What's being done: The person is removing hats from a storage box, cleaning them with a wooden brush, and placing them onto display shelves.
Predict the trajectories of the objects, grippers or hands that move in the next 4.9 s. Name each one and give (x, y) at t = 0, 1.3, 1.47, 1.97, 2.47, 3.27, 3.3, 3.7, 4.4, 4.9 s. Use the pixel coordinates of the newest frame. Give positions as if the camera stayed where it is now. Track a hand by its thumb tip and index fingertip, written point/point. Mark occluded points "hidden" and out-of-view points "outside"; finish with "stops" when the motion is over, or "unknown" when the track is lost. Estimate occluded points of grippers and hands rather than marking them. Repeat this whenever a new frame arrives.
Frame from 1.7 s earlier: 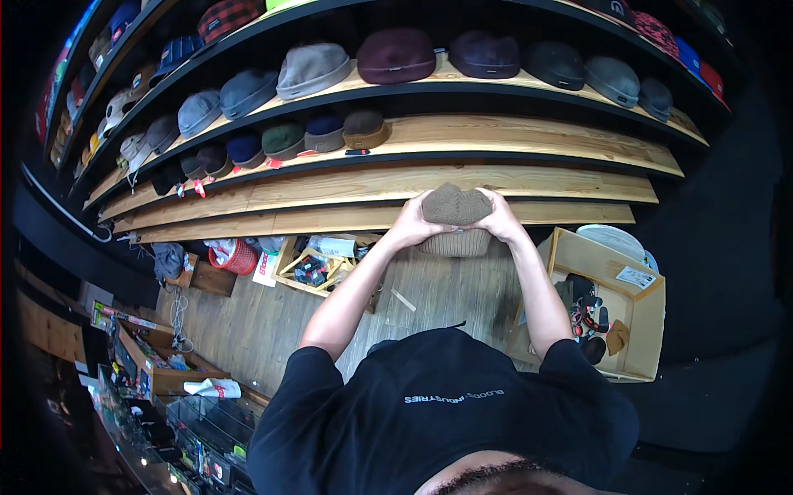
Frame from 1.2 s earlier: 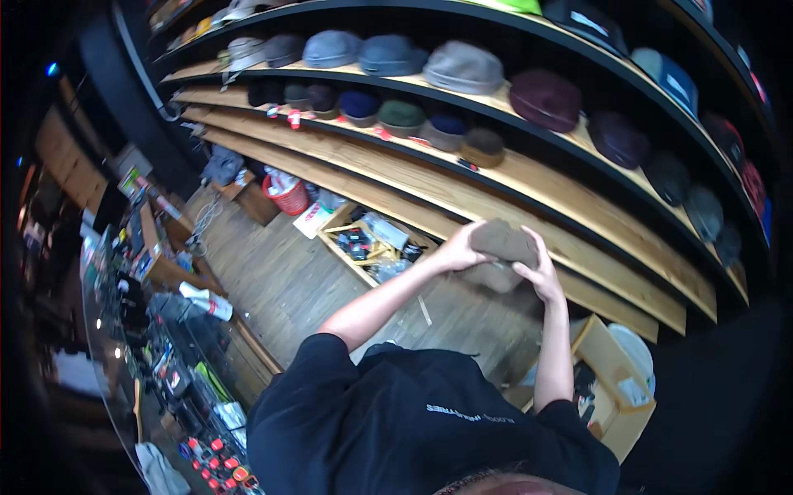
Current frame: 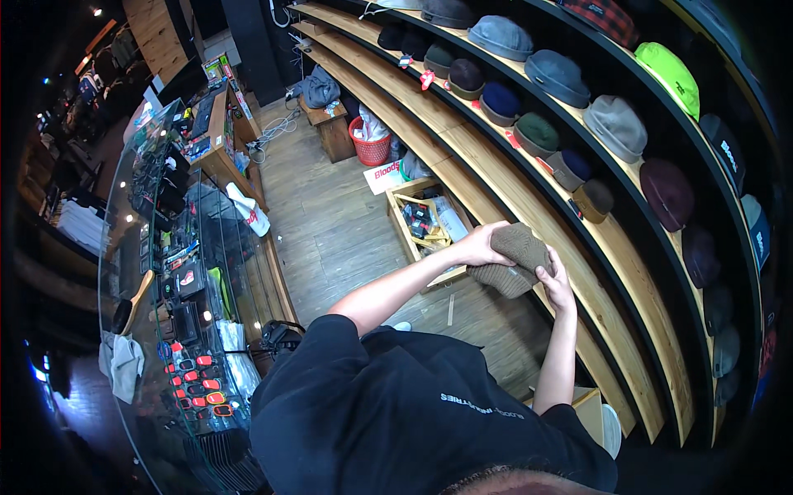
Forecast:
brown ribbed knit beanie: (514, 257) (520, 261) (520, 255) (514, 242) (520, 237) (621, 268) (624, 269) (636, 250) (627, 248) (625, 246)
right hand: (537, 270)/(538, 243) (544, 269)/(547, 249) (543, 263)/(547, 245) (538, 250)/(545, 232) (529, 248)/(544, 232) (608, 290)/(641, 265) (613, 289)/(643, 264) (633, 259)/(649, 246) (630, 245)/(635, 236) (630, 247)/(629, 245)

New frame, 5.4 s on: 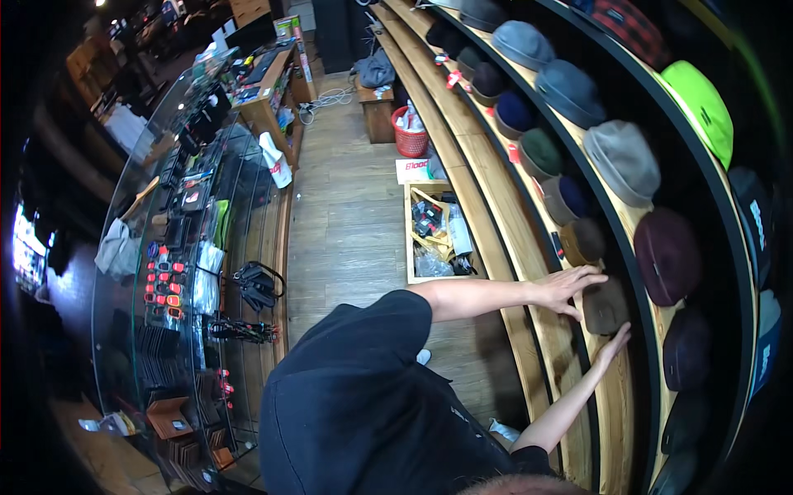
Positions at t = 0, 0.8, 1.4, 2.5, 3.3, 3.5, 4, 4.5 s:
left hand: (578, 320)/(603, 276) (277, 307)/(272, 299) (278, 284)/(274, 281) (287, 161)/(284, 165) (316, 94)/(318, 94) (323, 86)/(324, 86) (343, 82)/(349, 82) (351, 99)/(355, 102)
right hand: (627, 322)/(631, 332) (381, 277)/(384, 266) (419, 291)/(421, 294) (384, 132)/(385, 134) (355, 78)/(353, 78) (360, 72)/(361, 73) (366, 81)/(374, 79) (378, 131)/(384, 135)

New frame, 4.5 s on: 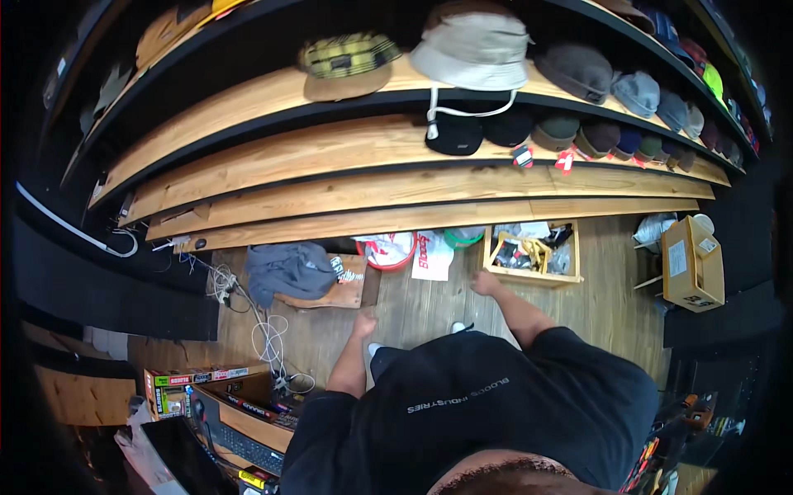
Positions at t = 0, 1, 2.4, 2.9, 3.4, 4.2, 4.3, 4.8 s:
left hand: (375, 319)/(374, 315) (389, 303)/(388, 303) (412, 293)/(408, 292) (538, 293)/(537, 287) (557, 270)/(554, 272) (642, 291)/(640, 287) (651, 292)/(648, 287) (693, 300)/(701, 292)
right hand: (471, 287)/(472, 280) (484, 310)/(484, 308) (486, 355)/(483, 354) (545, 393)/(542, 393) (589, 393)/(583, 397) (659, 389)/(655, 394) (667, 385)/(663, 389) (676, 372)/(672, 376)

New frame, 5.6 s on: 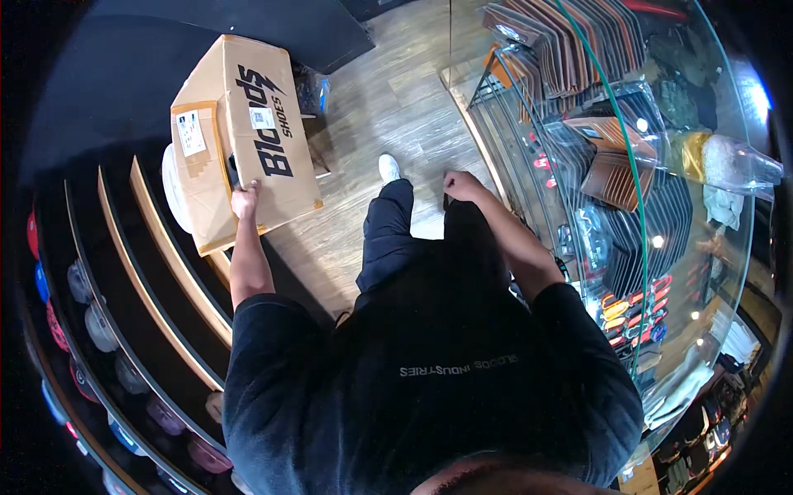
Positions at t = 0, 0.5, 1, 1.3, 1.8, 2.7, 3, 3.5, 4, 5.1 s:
open cardboard box: (245, 139) (246, 150) (251, 154) (268, 152) (273, 155) (290, 173) (291, 176) (288, 175) (295, 167) (293, 160)
left hand: (256, 180)/(246, 185) (280, 192)/(273, 199) (278, 201)/(270, 198) (267, 236)/(272, 247) (290, 243)/(299, 253) (359, 268)/(374, 278) (355, 275)/(369, 286) (330, 282)/(337, 289) (333, 278)/(338, 291) (242, 253)/(229, 271)
right hand: (445, 188)/(445, 185) (443, 174)/(445, 171) (383, 120)/(385, 118) (284, 74)/(283, 68) (232, 66)/(227, 58) (264, 93)/(265, 91) (256, 91)/(255, 88) (261, 78)/(259, 74) (286, 59)/(290, 53) (256, 58)/(256, 53)

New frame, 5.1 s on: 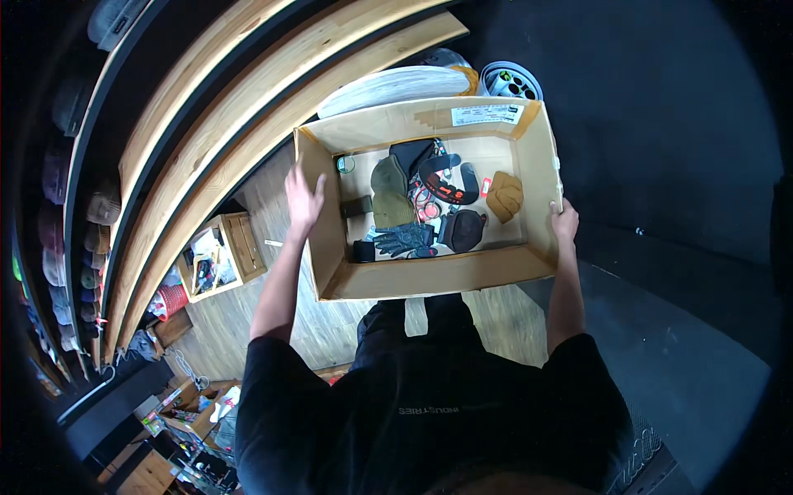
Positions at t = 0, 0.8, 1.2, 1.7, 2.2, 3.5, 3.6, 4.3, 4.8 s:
white wooden chair: (394, 87) (378, 92) (390, 77) (364, 82) (373, 70) (426, 99) (422, 110) (389, 100) (399, 88)
left hand: (325, 177)/(301, 156) (337, 117)/(332, 102) (355, 97)/(352, 82) (333, 108)/(336, 92) (339, 95)/(334, 82) (371, 116)/(372, 112) (373, 123)/(379, 121) (348, 110)/(348, 98) (368, 119)/(360, 91)
right hand: (553, 203)/(559, 199) (539, 185)/(543, 177) (535, 180)/(539, 176) (529, 192)/(531, 181) (527, 188)/(530, 174) (536, 212)/(537, 202) (536, 213)/(535, 203) (520, 184)/(516, 175) (512, 172)/(509, 168)

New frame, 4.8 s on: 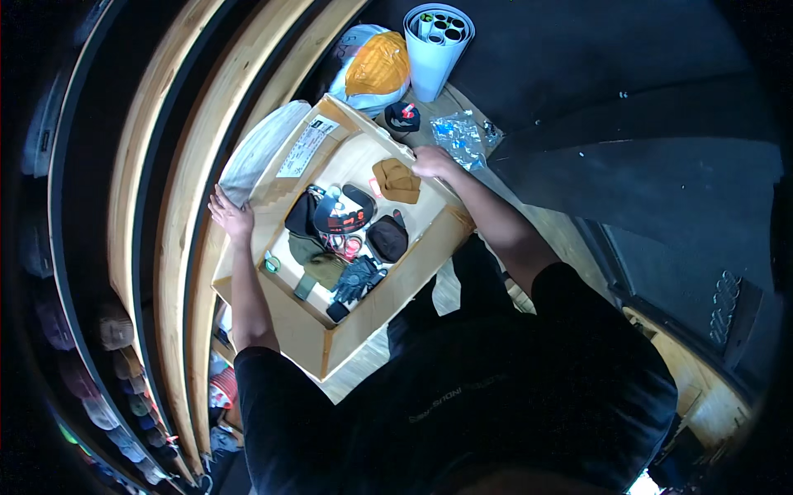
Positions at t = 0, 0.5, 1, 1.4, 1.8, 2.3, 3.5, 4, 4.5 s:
open cardboard box: (343, 235) (335, 253) stops
white wooden chair: (260, 146) (250, 176) stops
blue plaid cap with tan brim: (401, 118) (401, 118) (401, 118) (401, 118) (399, 116) (421, 97) outside (270, 460) (281, 466)
left hand: (245, 201)/(219, 187) (402, 185)/(373, 174) (384, 159)/(344, 145) (387, 152)/(341, 153) (382, 150)/(335, 152) (380, 143)/(347, 120) (267, 397)/(277, 375) (249, 364)/(269, 343) (288, 367)/(298, 340)
right hand: (416, 169)/(417, 162) (421, 133)/(429, 139) (419, 124)/(419, 123) (421, 131)/(427, 129) (414, 130)/(417, 130) (455, 131)/(455, 126) (290, 413)/(244, 369) (258, 318)/(265, 307) (286, 314)/(299, 311)

